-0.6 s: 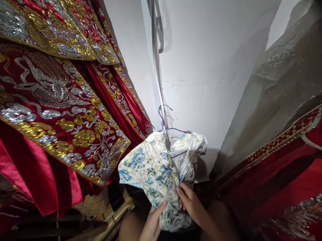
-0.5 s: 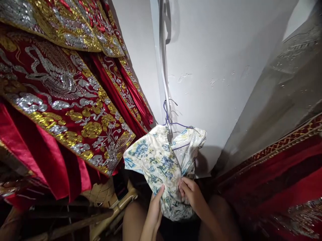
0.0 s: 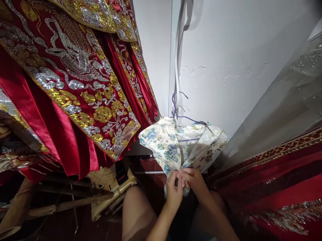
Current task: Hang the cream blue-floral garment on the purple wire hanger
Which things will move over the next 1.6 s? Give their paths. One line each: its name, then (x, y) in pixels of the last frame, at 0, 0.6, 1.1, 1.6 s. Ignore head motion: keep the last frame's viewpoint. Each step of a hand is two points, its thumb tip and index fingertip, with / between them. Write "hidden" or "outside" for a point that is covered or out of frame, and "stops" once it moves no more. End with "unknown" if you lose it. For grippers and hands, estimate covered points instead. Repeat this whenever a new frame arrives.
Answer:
left hand: (182, 177)/(183, 178) (173, 155)/(172, 145) (182, 134)/(183, 135) (136, 138)/(135, 142)
right hand: (178, 168)/(179, 178) (182, 136)/(179, 145) (183, 133)/(182, 142) (181, 158)/(182, 170)

